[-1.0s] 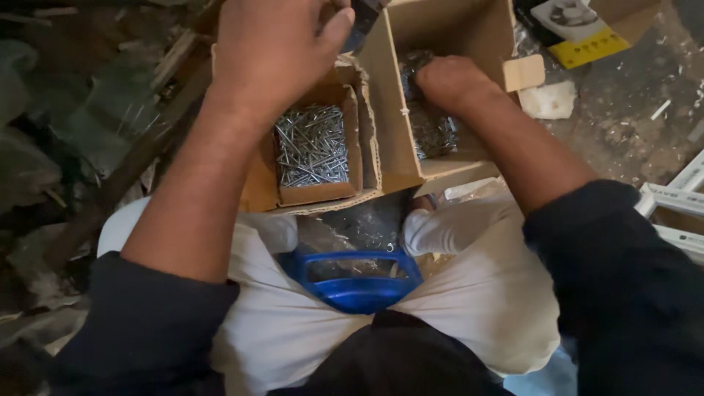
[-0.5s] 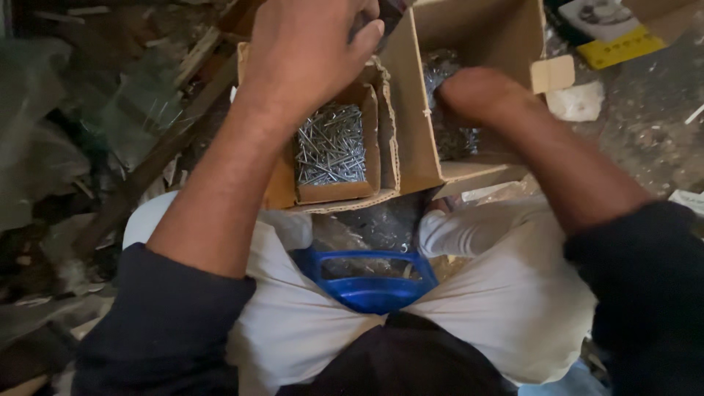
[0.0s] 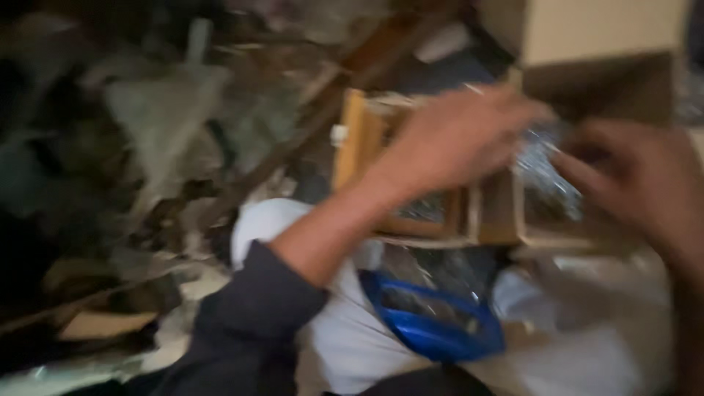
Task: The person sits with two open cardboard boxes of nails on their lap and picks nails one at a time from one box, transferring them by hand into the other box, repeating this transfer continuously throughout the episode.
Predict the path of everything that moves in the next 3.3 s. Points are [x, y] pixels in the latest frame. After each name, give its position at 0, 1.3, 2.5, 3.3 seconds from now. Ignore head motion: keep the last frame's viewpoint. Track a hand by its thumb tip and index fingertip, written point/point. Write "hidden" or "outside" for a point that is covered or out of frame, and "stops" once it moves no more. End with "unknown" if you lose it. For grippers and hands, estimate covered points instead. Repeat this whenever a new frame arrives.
left hand: [517, 145]/[540, 108] [539, 147]/[561, 122] [475, 146]/[482, 139] [470, 154]/[464, 133]
right hand: [561, 164]/[570, 152] [550, 159]/[562, 145] [533, 167]/[542, 153] [636, 116]/[646, 121]

